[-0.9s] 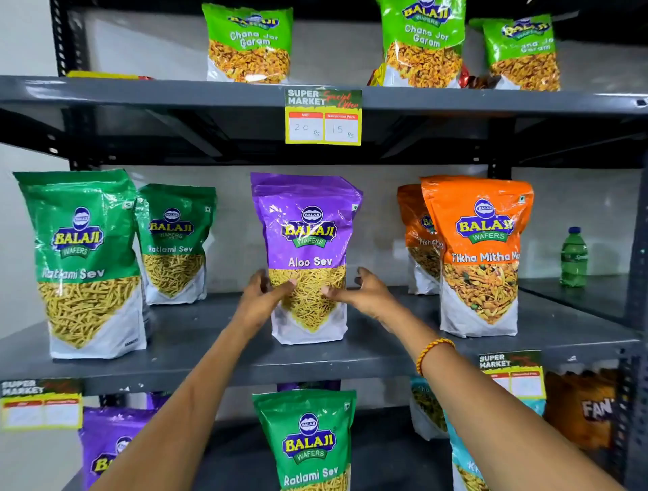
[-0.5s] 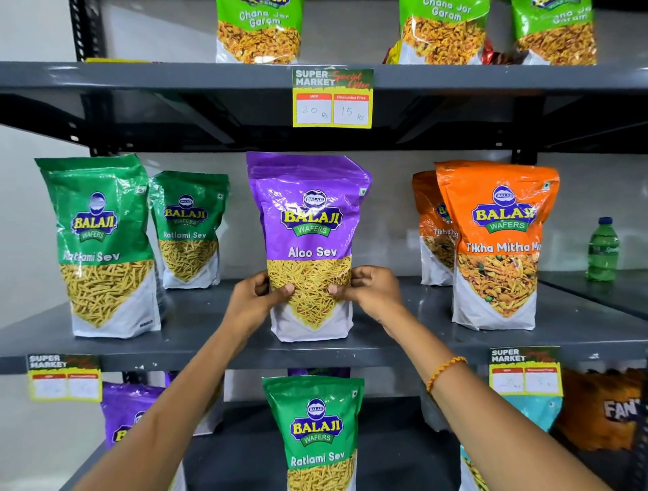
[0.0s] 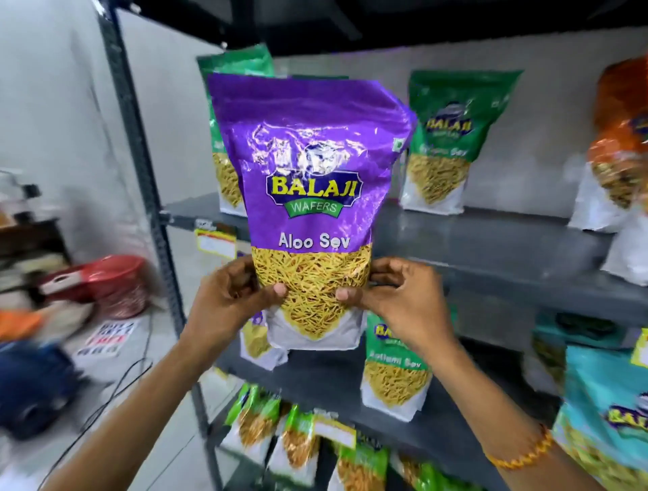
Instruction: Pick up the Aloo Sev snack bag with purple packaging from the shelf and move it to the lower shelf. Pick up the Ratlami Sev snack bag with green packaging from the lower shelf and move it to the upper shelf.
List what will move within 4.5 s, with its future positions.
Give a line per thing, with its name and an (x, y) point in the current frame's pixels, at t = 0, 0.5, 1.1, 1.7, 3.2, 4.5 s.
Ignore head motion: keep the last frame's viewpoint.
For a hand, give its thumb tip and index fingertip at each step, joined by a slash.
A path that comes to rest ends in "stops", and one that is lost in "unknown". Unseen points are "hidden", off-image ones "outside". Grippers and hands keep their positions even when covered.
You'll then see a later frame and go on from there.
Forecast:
purple Aloo Sev snack bag: (311, 215) (300, 342) (313, 331) (315, 324) stops
green Ratlami Sev snack bag: (398, 364) (398, 364) (398, 364) (397, 347) (436, 148) (438, 169)
left hand: (289, 296)/(288, 270) (294, 388)/(279, 374) (304, 365)/(292, 337) (380, 390)/(370, 367) (402, 202)/(401, 192) (397, 215)/(376, 188)
right hand: (335, 297)/(350, 279) (320, 387)/(330, 369) (320, 364)/(336, 354) (400, 391)/(413, 383) (441, 200)/(450, 198) (459, 182)/(498, 168)

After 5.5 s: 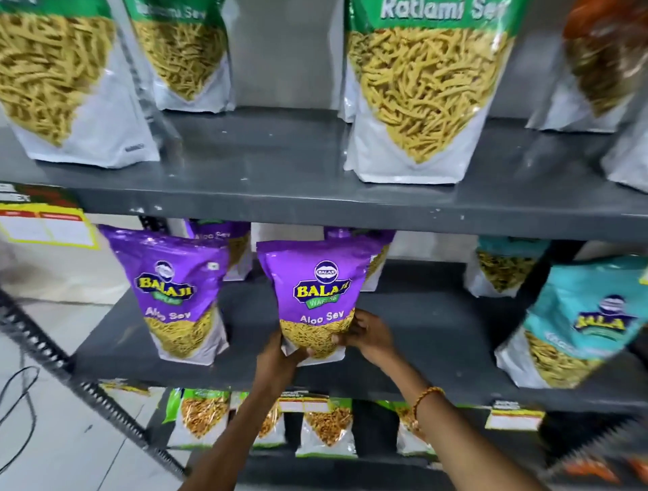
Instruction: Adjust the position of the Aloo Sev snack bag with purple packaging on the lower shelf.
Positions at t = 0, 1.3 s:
purple Aloo Sev snack bag: (318, 301) (367, 308)
left hand: (313, 351)/(295, 329) (357, 356)/(341, 328)
right hand: (331, 346)/(335, 323) (378, 357)/(386, 343)

